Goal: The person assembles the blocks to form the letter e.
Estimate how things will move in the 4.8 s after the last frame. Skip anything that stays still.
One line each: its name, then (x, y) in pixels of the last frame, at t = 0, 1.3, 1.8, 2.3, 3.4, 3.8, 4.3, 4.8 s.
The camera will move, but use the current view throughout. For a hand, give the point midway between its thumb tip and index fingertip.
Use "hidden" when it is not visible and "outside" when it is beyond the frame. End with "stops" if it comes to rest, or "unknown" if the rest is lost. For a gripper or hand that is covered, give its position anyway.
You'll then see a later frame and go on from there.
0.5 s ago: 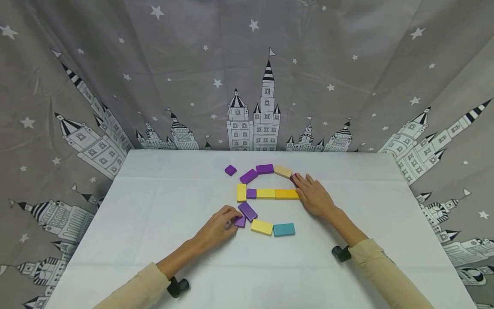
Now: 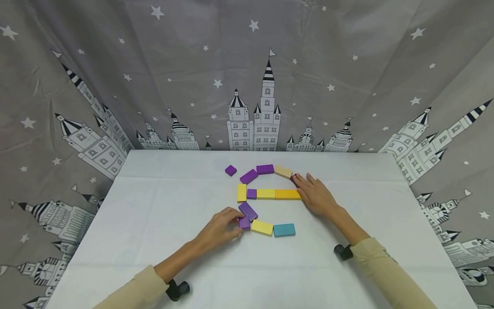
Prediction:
small purple square block: (245, 223) (299, 225) stops
left hand: (235, 223) (289, 225) (290, 226) (290, 227) (288, 223) (266, 204) (227, 180) (221, 171)

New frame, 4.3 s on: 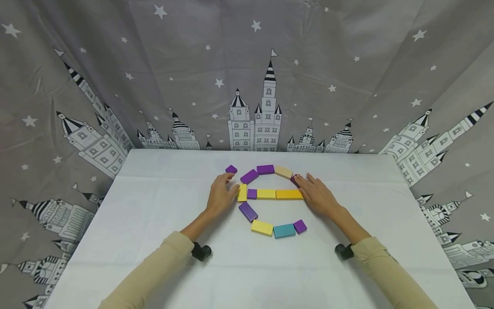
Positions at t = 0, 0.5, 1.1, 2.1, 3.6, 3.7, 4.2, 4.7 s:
small dark purple square block: (232, 170) (231, 170) (238, 171) (296, 206) (309, 220) stops
left hand: (228, 180) (221, 171) (229, 173) (286, 207) (298, 221) stops

